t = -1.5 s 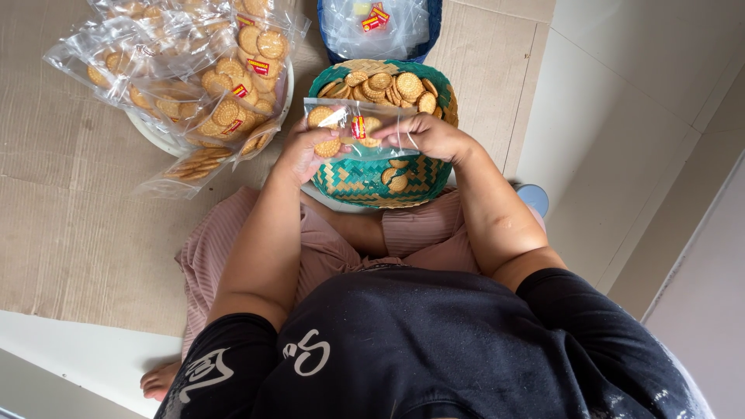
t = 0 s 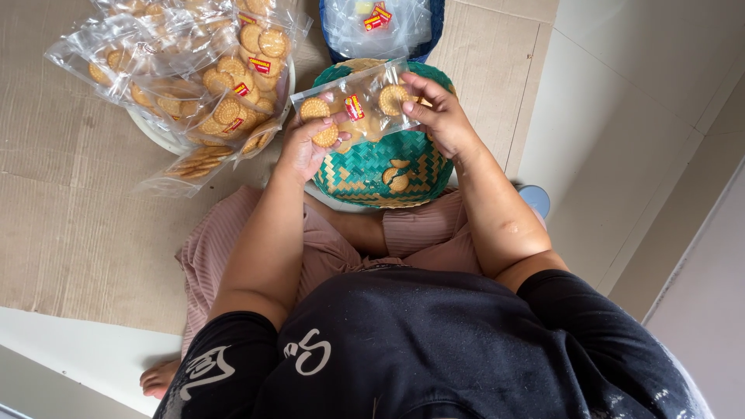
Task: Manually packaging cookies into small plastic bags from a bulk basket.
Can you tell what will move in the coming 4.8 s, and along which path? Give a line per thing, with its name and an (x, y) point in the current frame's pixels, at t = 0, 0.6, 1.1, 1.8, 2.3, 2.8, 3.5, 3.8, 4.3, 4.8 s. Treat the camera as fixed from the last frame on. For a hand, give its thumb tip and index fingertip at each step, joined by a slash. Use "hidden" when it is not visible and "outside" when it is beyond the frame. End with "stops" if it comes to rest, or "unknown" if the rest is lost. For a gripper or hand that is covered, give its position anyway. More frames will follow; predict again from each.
clear plastic bag with red label: (353, 106) (359, 120) (363, 118) (367, 116) (367, 116) (366, 110) (338, 82) (339, 84) (342, 86) (345, 88)
round golden cookie: (393, 100) (363, 125) (361, 119) (358, 115) (353, 113) (346, 110) (312, 92) (315, 93) (317, 94) (321, 96)
left hand: (325, 125)/(327, 98) (349, 136)/(338, 119) (354, 133)/(344, 115) (358, 133)/(350, 118) (356, 126)/(351, 123) (343, 118)/(343, 116) (307, 103)/(318, 101) (311, 106)/(318, 103) (315, 108)/(320, 105) (318, 109)/(322, 106)
right hand: (405, 107)/(403, 78) (390, 134)/(380, 119) (376, 133)/(377, 108) (385, 123)/(386, 115) (390, 134)/(378, 109) (399, 115)/(396, 110) (404, 109)/(404, 104) (414, 111)/(420, 88) (411, 117)/(402, 92) (419, 107)/(420, 81)

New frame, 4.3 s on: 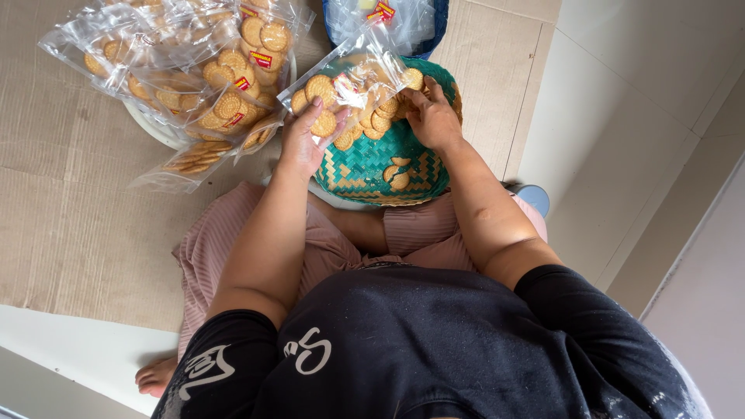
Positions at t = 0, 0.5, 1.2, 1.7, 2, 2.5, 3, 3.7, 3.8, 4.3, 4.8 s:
clear plastic bag with red label: (345, 83) (348, 85) (355, 95) (355, 100) (358, 106) (359, 108) (363, 111) (364, 114) (364, 114) (361, 119) (362, 121)
round golden cookie: (320, 91) (324, 92) (331, 98) (333, 102) (336, 104) (339, 106) (343, 107) stops
round golden cookie: (412, 79) (419, 74) (427, 70) (422, 79) (411, 89) (391, 111) (380, 118) (371, 126) (371, 126) (366, 130) (361, 127)
left hand: (317, 105)/(323, 102) (320, 105)/(325, 103) (330, 111)/(332, 104) (329, 114)/(334, 110) (332, 116)/(336, 113) (338, 117)/(334, 115) (342, 119)/(337, 115) stops
right hand: (413, 115)/(405, 90) (422, 105)/(423, 79) (434, 76)/(444, 60) (428, 82)/(433, 70) (418, 88)/(423, 82) (397, 109)/(403, 85) (389, 127)/(385, 100) (385, 131)/(381, 118) (386, 131)/(381, 117) (387, 139)/(374, 118) (387, 145)/(374, 123)

